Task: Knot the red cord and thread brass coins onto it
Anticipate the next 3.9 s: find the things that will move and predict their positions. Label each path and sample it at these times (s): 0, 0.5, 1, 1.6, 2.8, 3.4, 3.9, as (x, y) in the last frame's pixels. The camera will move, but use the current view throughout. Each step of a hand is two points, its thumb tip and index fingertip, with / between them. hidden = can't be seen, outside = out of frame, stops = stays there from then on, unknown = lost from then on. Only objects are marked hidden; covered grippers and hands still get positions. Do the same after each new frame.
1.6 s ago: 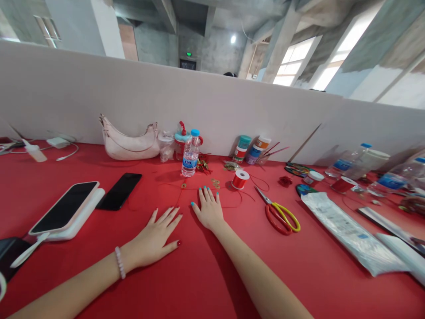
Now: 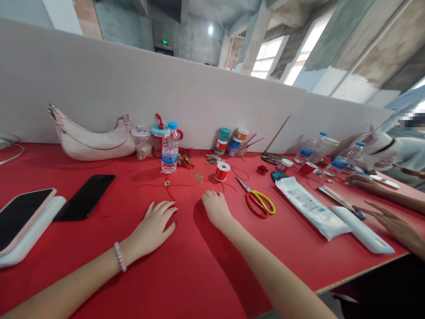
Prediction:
left hand: (173, 221)/(178, 211) (174, 220)/(178, 210) (174, 214)/(177, 213) (141, 195)/(139, 201) (180, 211)/(175, 221) (173, 212)/(173, 219) (120, 190)/(120, 181)
right hand: (208, 201)/(203, 202) (211, 201)/(206, 201) (187, 210)/(180, 209) (193, 203)/(189, 203) (189, 215)/(187, 220) (188, 216)/(185, 220) (187, 216)/(183, 220)

